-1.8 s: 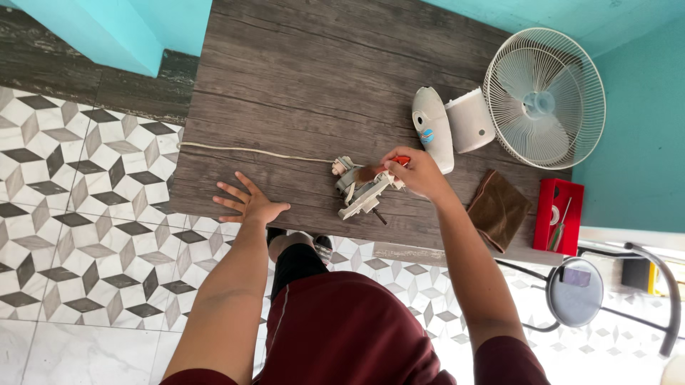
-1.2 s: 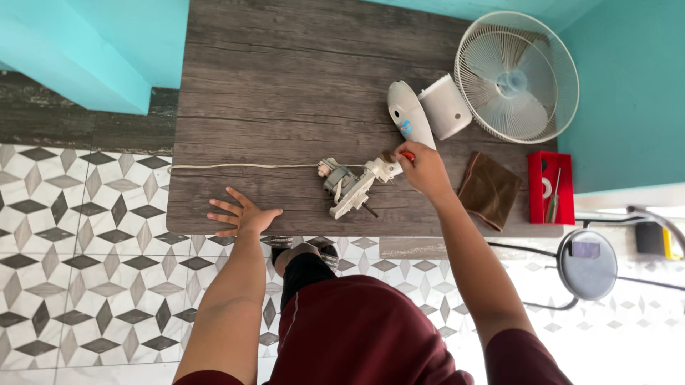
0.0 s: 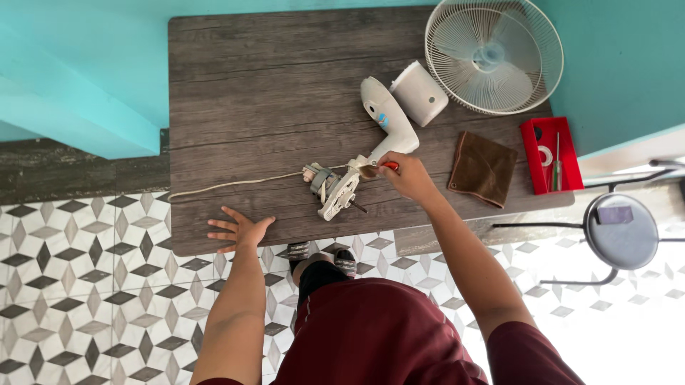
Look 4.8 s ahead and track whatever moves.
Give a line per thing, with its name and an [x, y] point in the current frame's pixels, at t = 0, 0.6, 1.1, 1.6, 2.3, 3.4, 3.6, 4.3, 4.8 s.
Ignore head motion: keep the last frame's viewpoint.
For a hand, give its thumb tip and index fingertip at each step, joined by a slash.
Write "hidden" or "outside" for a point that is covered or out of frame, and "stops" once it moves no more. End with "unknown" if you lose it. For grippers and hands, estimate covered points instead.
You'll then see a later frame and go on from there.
red-handled paintbrush: [383, 167] [412, 169] [406, 157] [398, 155] [386, 159] [326, 181] [323, 175] [299, 180] [301, 184]
left hand: [277, 215]/[219, 207] [288, 221]/[233, 210] [285, 221]/[230, 212] [278, 218]/[228, 211] [277, 216]/[225, 207] [263, 215]/[223, 223] [255, 205]/[235, 229] [264, 211]/[212, 212] [256, 218]/[217, 210]
right hand: [382, 169]/[381, 165] [409, 172]/[409, 165] [402, 158]/[401, 155] [396, 154]/[395, 153] [383, 157]/[381, 155] [320, 184]/[322, 177] [318, 174]/[318, 167] [292, 183]/[293, 176] [296, 189]/[299, 181]

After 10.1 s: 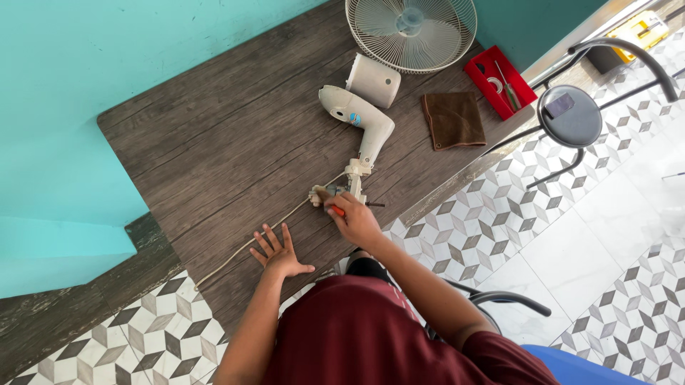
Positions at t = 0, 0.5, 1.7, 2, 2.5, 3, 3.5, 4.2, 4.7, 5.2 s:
red-handled paintbrush: [334, 206] [333, 207] [329, 170] [322, 169] [371, 131] [425, 151] [421, 146] stops
white fan body with exposed motor: [359, 167] [359, 167] [359, 167] [359, 167] [359, 167] [360, 165] [356, 168] [369, 149] [371, 131] [382, 146]
left hand: [317, 268]/[281, 220] [316, 271]/[279, 221] [314, 270]/[280, 220] [317, 264]/[280, 242] [361, 231]/[326, 226] [356, 220]/[338, 218] [351, 222]/[329, 220] [359, 195]/[346, 198] [383, 154]/[361, 151] [335, 154]/[344, 138]
right hand: [330, 212]/[328, 205] [328, 209]/[325, 203] [327, 174]/[323, 170] [319, 175]/[317, 173] [369, 139]/[363, 135] [424, 171]/[418, 156] [421, 175]/[417, 154] [371, 172]/[354, 141] [364, 157]/[349, 135] [393, 162]/[369, 153]

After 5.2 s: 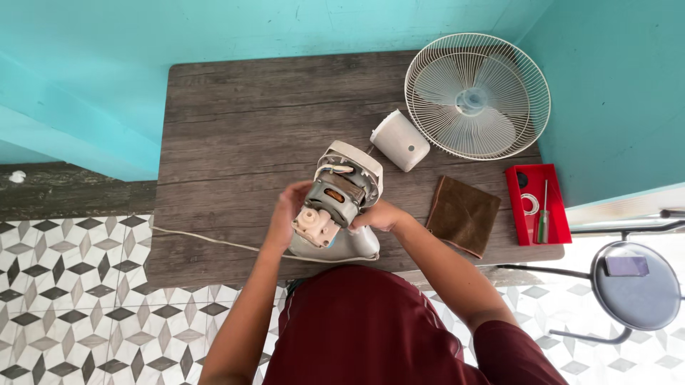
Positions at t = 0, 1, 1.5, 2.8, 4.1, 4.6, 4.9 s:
white fan body with exposed motor: [340, 209] [339, 198] [337, 205] [317, 159] [317, 177] [315, 181] [318, 186]
green-handled screwdriver: [544, 213] [544, 213] [544, 213] [551, 209] [361, 205] [349, 206] [345, 207]
left hand: [284, 193]/[310, 183] [300, 180]/[317, 159] [320, 172]/[314, 147] [298, 168]/[260, 139] [296, 143]/[284, 135] [293, 149]/[278, 141] [299, 153]/[278, 144]
right hand: [353, 229]/[336, 208] [351, 216]/[328, 205] [346, 216]/[323, 199] [548, 222]/[555, 216] [369, 217]/[365, 204] [359, 222]/[356, 205] [356, 228]/[353, 208]

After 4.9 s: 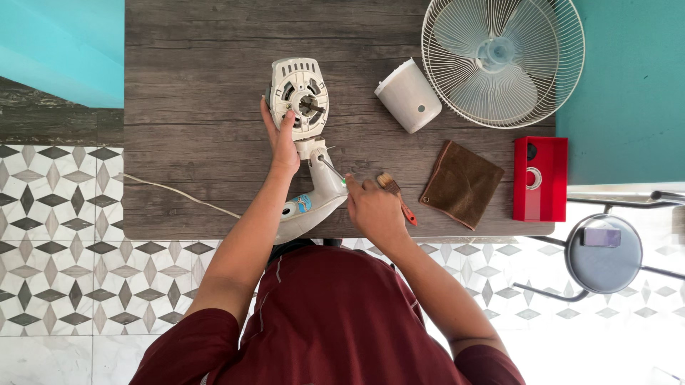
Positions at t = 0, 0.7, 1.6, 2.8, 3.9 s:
white fan body with exposed motor: [311, 149] [317, 164] [318, 166] [303, 145] [325, 137]
green-handled screwdriver: [341, 178] [345, 182] [342, 185] [458, 180] [463, 185]
left hand: [290, 107]/[265, 90] [288, 130]/[268, 125] [291, 133]/[265, 124] [285, 141]/[242, 103] [323, 148]/[297, 93]
right hand: [350, 199]/[349, 176] [354, 189]/[353, 175] [366, 203]/[350, 178] [453, 184]/[461, 170] [308, 153]/[315, 128]

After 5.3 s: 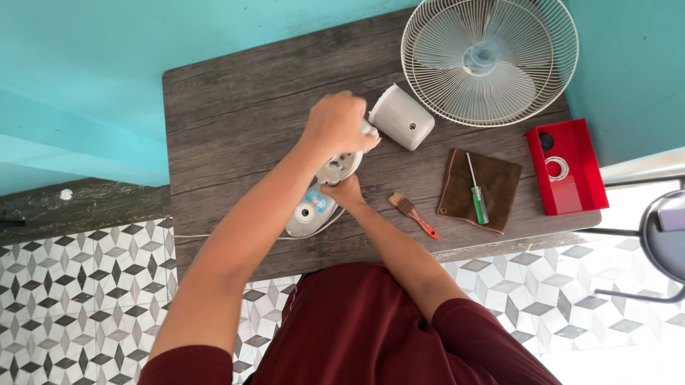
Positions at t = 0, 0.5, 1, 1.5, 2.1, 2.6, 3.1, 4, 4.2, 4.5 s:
white fan body with exposed motor: [331, 173] [324, 173] [307, 186] [301, 188] [317, 179] [314, 175] [318, 169] [317, 177] stops
left hand: [371, 138]/[358, 119] [326, 164]/[323, 127] [281, 196]/[275, 169] [296, 206]/[237, 171] [317, 197]/[284, 148] [312, 192]/[280, 144] [315, 181]/[290, 131] [321, 194]/[286, 140] stops
right hand: [315, 181]/[319, 162] [311, 182]/[323, 155] [314, 179]/[323, 157] [316, 183]/[320, 155] [311, 187]/[310, 155] [318, 187]/[323, 164] [319, 185]/[327, 161] [331, 193]/[337, 154] [404, 181]/[421, 156] [468, 201]/[495, 188]

